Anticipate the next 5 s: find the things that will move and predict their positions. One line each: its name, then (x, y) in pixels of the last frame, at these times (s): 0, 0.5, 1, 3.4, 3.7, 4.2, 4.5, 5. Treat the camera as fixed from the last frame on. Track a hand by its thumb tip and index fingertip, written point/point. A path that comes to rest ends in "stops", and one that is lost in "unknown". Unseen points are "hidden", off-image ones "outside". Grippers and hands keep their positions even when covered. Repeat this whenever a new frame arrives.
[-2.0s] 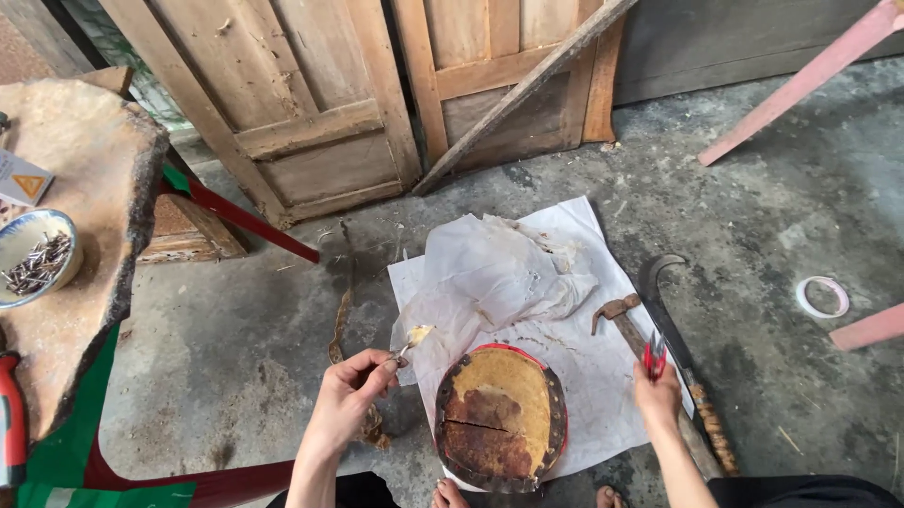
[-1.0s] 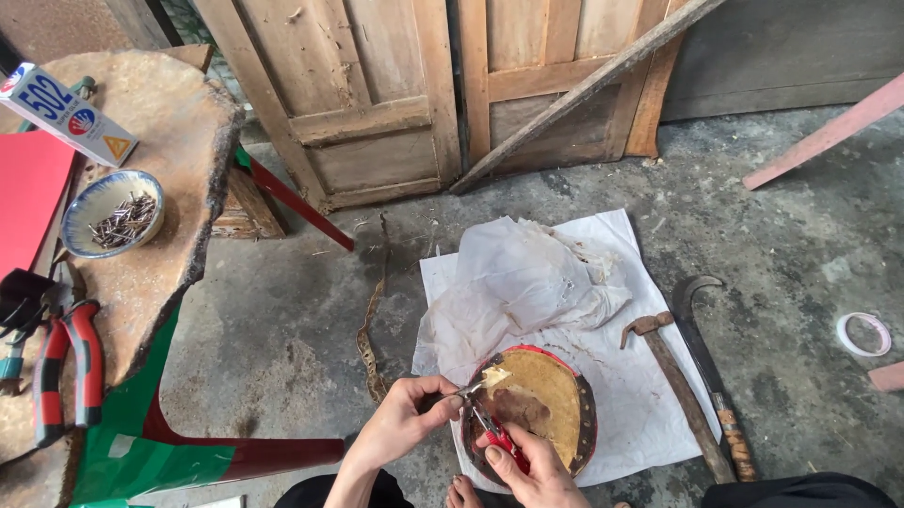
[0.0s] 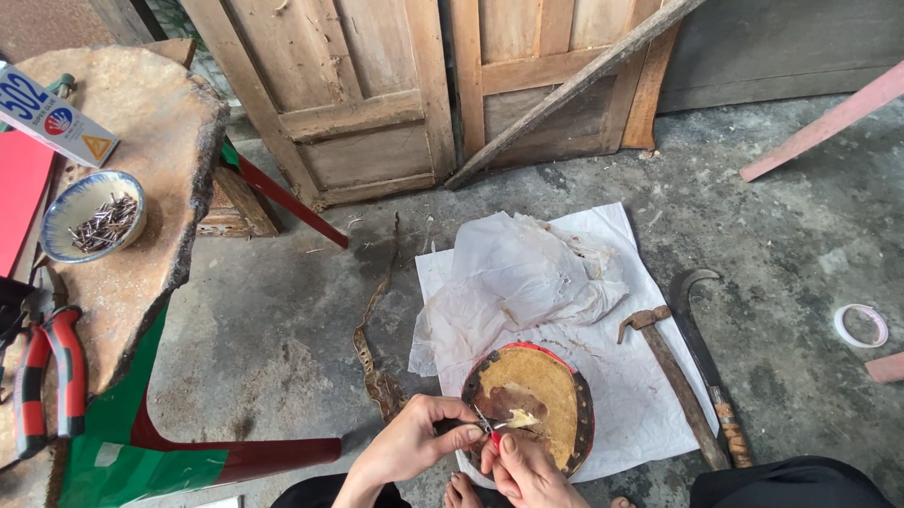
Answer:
red thread snips: (494, 439) (499, 447) (507, 464) (511, 499) (511, 470) (491, 346) (494, 344) (484, 341)
long perforated brown hide strip: (381, 391) (386, 397) (390, 403) (391, 423) (396, 420) (417, 415) (416, 414) (403, 411)
small yellowish hide scrap: (520, 419) (530, 435) (540, 454) hidden hidden (512, 324) (516, 332) (494, 321)
left hand: (483, 433)/(482, 441) (492, 449)/(490, 452) (498, 467)/(498, 467) (505, 502)/outside (502, 476)/(500, 482) (479, 340)/(483, 348) (481, 336)/(485, 345) (460, 329)/(465, 332)
right hand: (505, 434)/(486, 472) (510, 446)/(497, 486) (522, 472)/(509, 487) (523, 487)/(517, 501) (515, 472)/(508, 494) (500, 335)/(495, 376) (503, 334)/(488, 375) (496, 334)/(481, 373)

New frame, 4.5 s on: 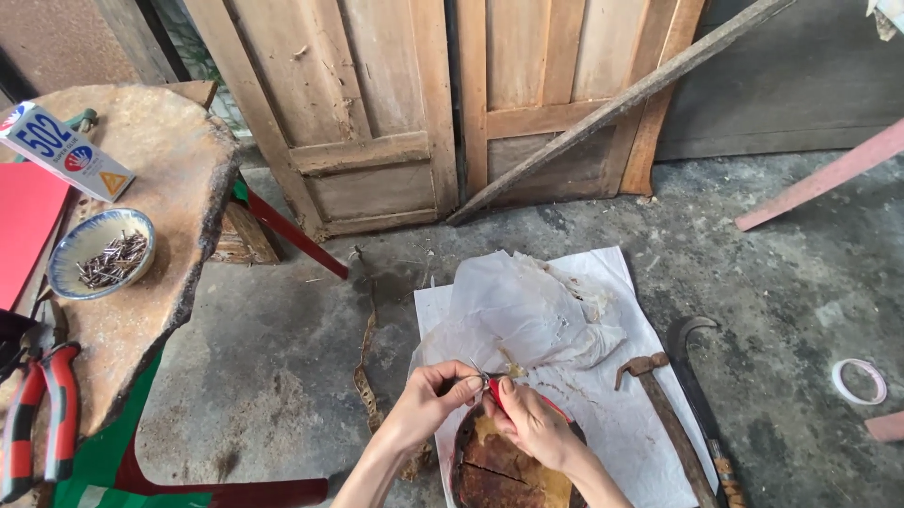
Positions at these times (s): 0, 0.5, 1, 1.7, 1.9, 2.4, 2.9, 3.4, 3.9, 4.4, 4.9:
red thread snips: (494, 388) (484, 384) (486, 390) (489, 403) (491, 404) (490, 413) (491, 413) (536, 421) hidden hidden hidden
long perforated brown hide strip: (412, 460) (399, 456) (402, 463) (407, 460) (410, 459) (404, 463) (401, 465) (382, 455) (403, 429) (416, 415) (415, 385)
small yellowish hide scrap: (514, 371) (493, 359) (505, 372) (522, 388) (526, 391) hidden hidden hidden (616, 395) stops
left hand: (482, 380)/(485, 390) (460, 372)/(466, 376) (474, 385)/(473, 394) (477, 398)/(477, 403) (480, 401)/(480, 404) (478, 412)/(480, 415) (482, 416)/(482, 421) (447, 401)/(448, 404) (409, 355)/(422, 355) (413, 345)/(423, 340) (425, 347)/(434, 337)
right hand: (503, 379)/(487, 421) (496, 378)/(480, 418) (494, 385)/(482, 425) (496, 402)/(505, 437) (500, 403)/(502, 440) (499, 415)/(501, 453) (500, 412)/(496, 454) (550, 421)/(537, 464) (674, 358)/(653, 373) (618, 423)/(624, 411) (608, 408)/(612, 404)

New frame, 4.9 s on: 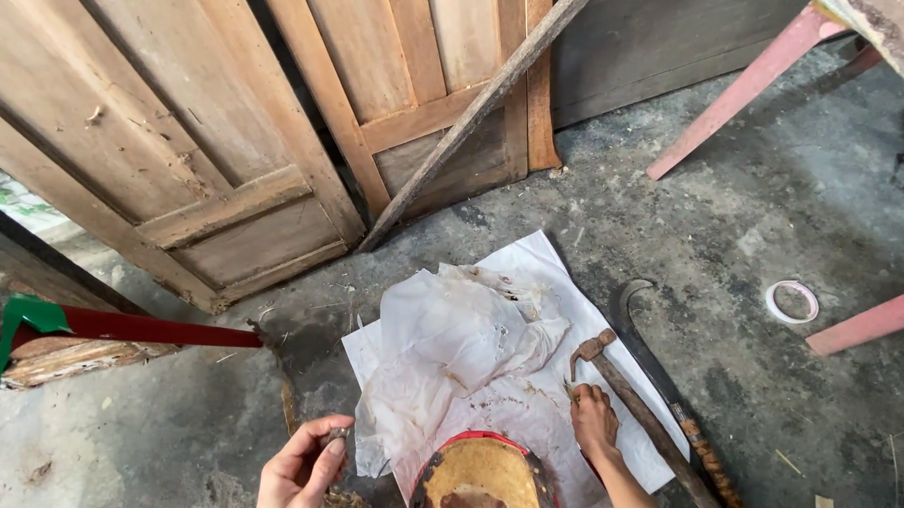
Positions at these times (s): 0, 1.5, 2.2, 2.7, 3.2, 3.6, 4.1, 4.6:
long perforated brown hide strip: (336, 494) outside outside (326, 503) outside stops
small yellowish hide scrap: (571, 389) (749, 483) stops
left hand: (339, 442)/(349, 422) outside/(448, 453) (397, 498)/(401, 495) (438, 443)/(438, 444) stops
right hand: (572, 403)/(575, 397) (465, 498)/(454, 470) (508, 439)/(503, 429) (526, 440)/(523, 431) (522, 437)/(520, 432) (520, 438)/(516, 432) (519, 438)/(517, 432) (515, 445)/(515, 435)

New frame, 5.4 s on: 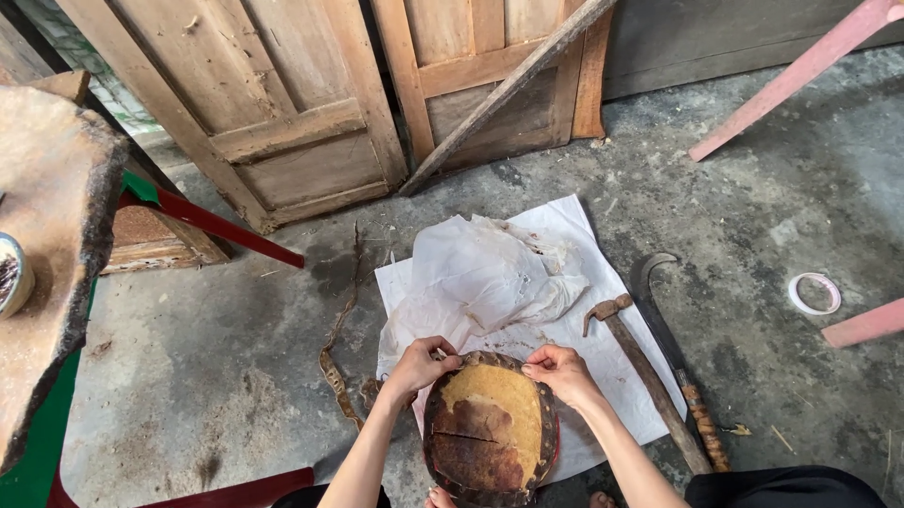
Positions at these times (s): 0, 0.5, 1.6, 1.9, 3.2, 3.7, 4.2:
right hand: (525, 368)/(527, 363) (526, 367)/(527, 363) (530, 367)/(527, 360) (525, 371)/(525, 357) (546, 363)/(532, 359) (536, 371)/(530, 366) (533, 375)/(531, 371)

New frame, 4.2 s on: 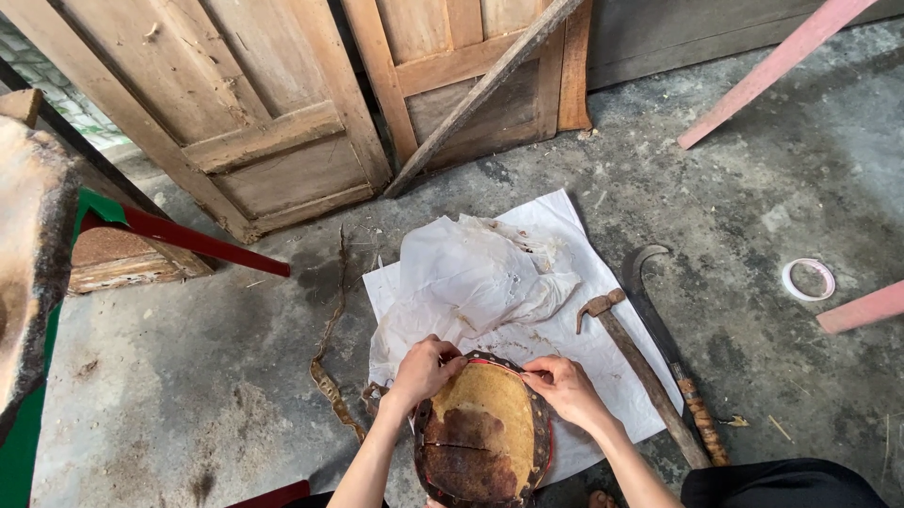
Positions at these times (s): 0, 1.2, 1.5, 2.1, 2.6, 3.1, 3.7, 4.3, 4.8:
long perforated brown hide strip: (342, 411) (341, 415) (338, 417) (339, 389) (308, 398) (348, 268) (276, 339) (264, 353) (313, 328)
left hand: (466, 358)/(459, 359) (467, 360)/(461, 361) (444, 344)/(441, 344) (316, 343)/(322, 350) (239, 401)/(193, 352) (279, 418)/(281, 392) (210, 362)/(239, 354) (187, 356)/(200, 336) (309, 381)/(304, 361)
right hand: (525, 379)/(523, 374) (522, 386)/(524, 367) (534, 371)/(532, 356) (466, 393)/(459, 370) (335, 389)/(330, 368) (242, 270)/(256, 303) (325, 307)/(340, 299) (312, 376)/(303, 359) (310, 298)/(306, 277)

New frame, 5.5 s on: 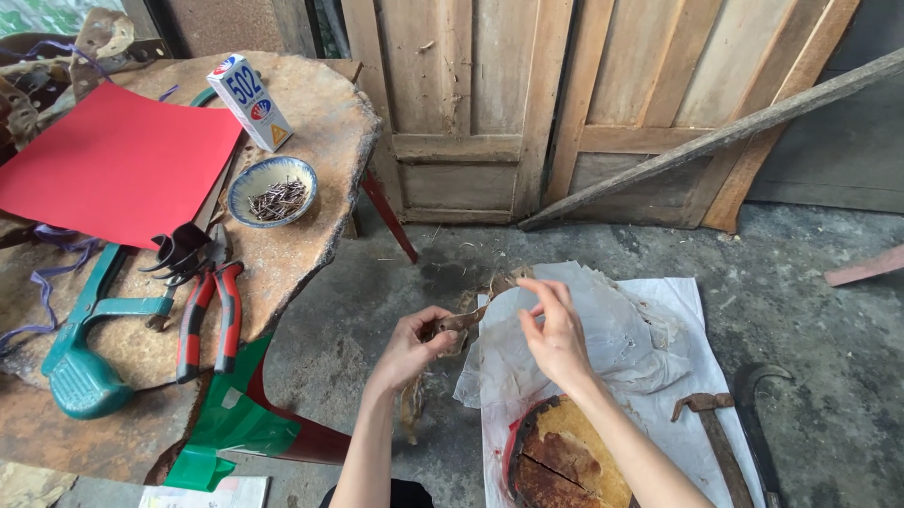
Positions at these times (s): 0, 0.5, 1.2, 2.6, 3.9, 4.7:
red thread snips: outside outside outside outside (716, 490) (499, 416)
long perforated brown hide strip: (466, 319) (474, 332) (484, 326) (478, 328) (490, 306) (464, 333)
left hand: (459, 334)/(458, 325) (439, 315)/(472, 338) (452, 355)/(448, 350) (451, 344)/(451, 335) (453, 325)/(458, 320) (441, 349)/(448, 340)
right hand: (520, 315)/(517, 284) (502, 333)/(502, 322) (551, 330)/(542, 283) (728, 399)/(730, 395) (700, 480)/outside (489, 404)/(469, 412)

